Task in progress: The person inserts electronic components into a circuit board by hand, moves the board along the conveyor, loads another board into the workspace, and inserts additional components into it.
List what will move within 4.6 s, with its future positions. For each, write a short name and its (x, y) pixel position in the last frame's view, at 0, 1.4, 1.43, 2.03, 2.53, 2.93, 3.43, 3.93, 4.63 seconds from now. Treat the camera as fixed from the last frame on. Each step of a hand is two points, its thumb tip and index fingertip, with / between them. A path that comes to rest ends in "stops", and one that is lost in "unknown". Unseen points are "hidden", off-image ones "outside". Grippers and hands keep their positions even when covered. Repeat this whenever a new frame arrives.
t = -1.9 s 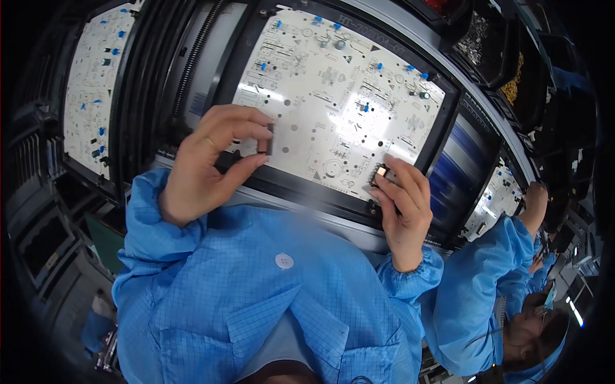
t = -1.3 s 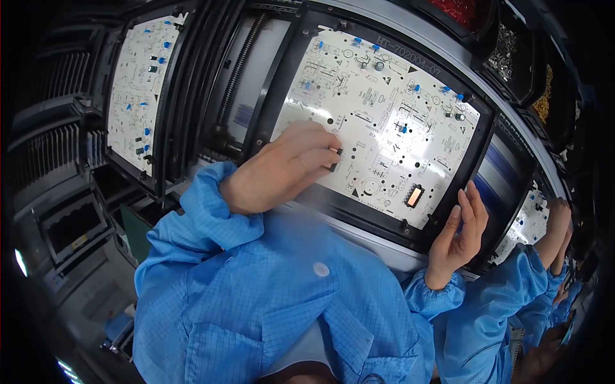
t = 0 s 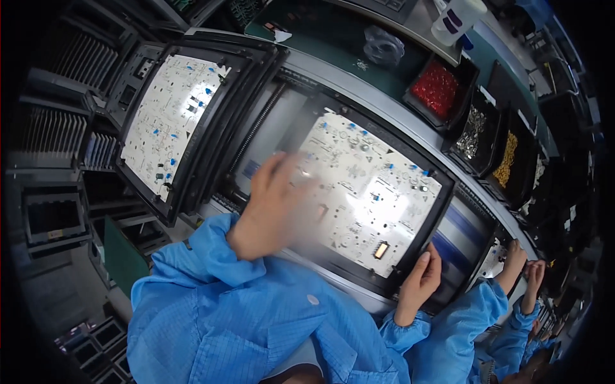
white circuit board in black carrier: (360, 190) (341, 180) stops
small black capacitor: hidden hidden hidden (338, 204) (353, 207) (355, 205) (357, 204) (372, 188) (391, 168)
small silver metal terminals: hidden (490, 133) (485, 132) (426, 223) (426, 225) (427, 225) hidden hidden hidden
left hand: (306, 213)/(318, 186) (391, 100)/(396, 96) (389, 125)/(392, 119) (332, 209)/(342, 195) (347, 212)/(356, 202) (351, 211)/(357, 200) (353, 209)/(359, 196) (352, 207)/(365, 200) (385, 172)/(393, 165)
right hand: (427, 254)/(427, 243) (489, 125)/(488, 123) (487, 127)/(485, 125) (426, 227)/(428, 222) (429, 228)/(427, 223) (431, 229)/(428, 224) (439, 232)/(437, 227) (444, 237)/(442, 231) (442, 249)/(442, 247)

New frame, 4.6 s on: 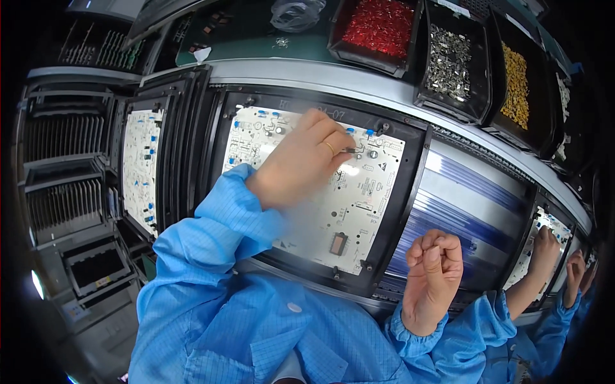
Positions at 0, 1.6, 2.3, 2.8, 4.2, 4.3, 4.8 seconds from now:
small black capacitor: (350, 151) hidden hidden hidden (390, 163) stops
left hand: (344, 158)/(350, 147) (352, 163)/(362, 152) (352, 159)/(360, 150) (357, 163)/(365, 152) (264, 25)/(268, 16) (264, 23)/(267, 16) (247, 14)/(254, 12)
right hand: (433, 248)/(436, 243) (439, 250)/(442, 240) (436, 245)/(440, 237) (438, 245)/(440, 239) (421, 202)/(438, 179) (423, 200)/(438, 180) (422, 198)/(423, 179)

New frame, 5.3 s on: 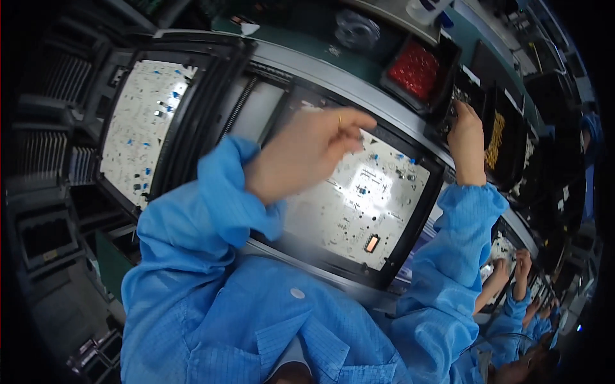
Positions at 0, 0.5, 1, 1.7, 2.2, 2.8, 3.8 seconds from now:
small black capacitor: hidden (338, 160) (334, 138) (338, 135) (340, 137) (344, 138) hidden
left hand: (357, 146)/(371, 127) (334, 168)/(341, 156) (329, 142)/(337, 136) (325, 135)/(333, 130) (328, 139)/(336, 132) (321, 144)/(336, 135) (327, 146)/(337, 138)
right hand: (459, 117)/(456, 96) (453, 109)/(452, 98) (466, 105)/(462, 96) (486, 226)/(485, 214) (470, 224)/(471, 213) (471, 224)/(470, 214) (470, 225)/(467, 217)

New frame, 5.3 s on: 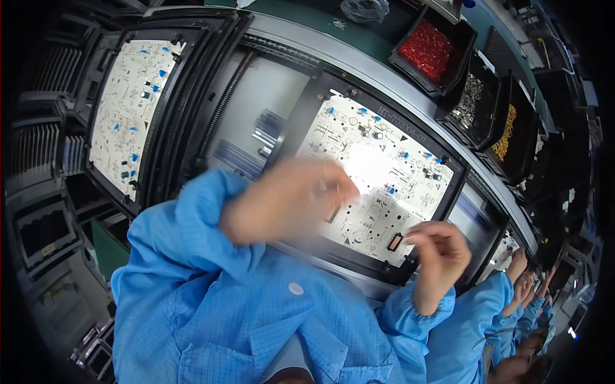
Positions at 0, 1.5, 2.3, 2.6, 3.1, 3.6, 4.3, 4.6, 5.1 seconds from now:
small silver metal terminals: (405, 238) (389, 172) (395, 172) (412, 159) (349, 26) hidden hidden hidden hidden
left hand: (341, 197)/(352, 185) (320, 209)/(335, 220) (194, 234)/(203, 231) (215, 250)/(221, 243) (216, 245)/(216, 236) (216, 243)/(213, 232) (255, 163)/(275, 178) (270, 143)/(293, 146) (272, 145)/(289, 144)
right hand: (413, 234)/(420, 232) (392, 184)/(397, 171) (400, 181)/(402, 170) (418, 170)/(418, 160) (357, 29)/(358, 24) (364, 28)/(365, 22) (370, 22)/(369, 20) stops

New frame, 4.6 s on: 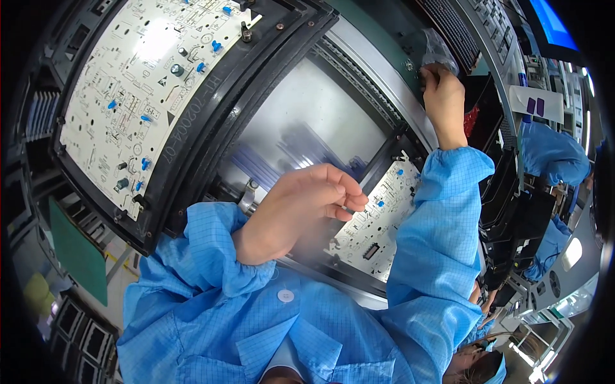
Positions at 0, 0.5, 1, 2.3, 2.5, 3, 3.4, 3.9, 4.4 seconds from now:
small silver metal terminals: hidden hidden hidden (395, 246) (397, 249) (407, 255) (410, 260) (404, 258) (400, 258)
left hand: (339, 182)/(359, 190) (333, 180)/(349, 183) (333, 180)/(348, 182) (393, 251)/(392, 252) (392, 251)/(393, 252) (405, 259)/(404, 259) (409, 260)/(410, 261) (402, 261)/(400, 263) (394, 259)/(395, 257)
right hand: (427, 70)/(426, 66) (427, 69)/(426, 64) (426, 70)/(427, 67) (409, 249)/(395, 245) (404, 256)/(397, 250) (404, 263)/(407, 256) (408, 263)/(412, 262) (403, 263)/(402, 260) (403, 263)/(395, 260)

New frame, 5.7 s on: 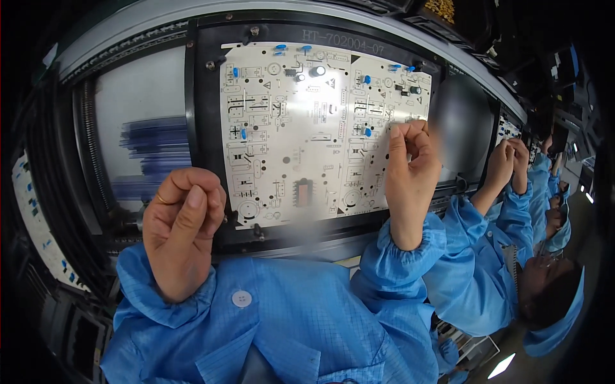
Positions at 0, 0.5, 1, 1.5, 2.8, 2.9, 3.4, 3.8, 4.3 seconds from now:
left hand: (195, 187)/(214, 182) (182, 186)/(202, 180) (182, 189)/(200, 182) (177, 182)/(200, 176) (225, 185)/(279, 161) (221, 183)/(278, 157) (221, 204)/(269, 159) (222, 214)/(265, 157) (233, 223)/(258, 156)
right hand: (394, 132)/(394, 130) (395, 129)/(394, 131) (397, 131)/(398, 134) (399, 151)/(401, 126) (275, 196)/(270, 196) (281, 194)/(274, 191) (275, 198)/(267, 194) (267, 205)/(260, 198) (270, 201)/(263, 193)

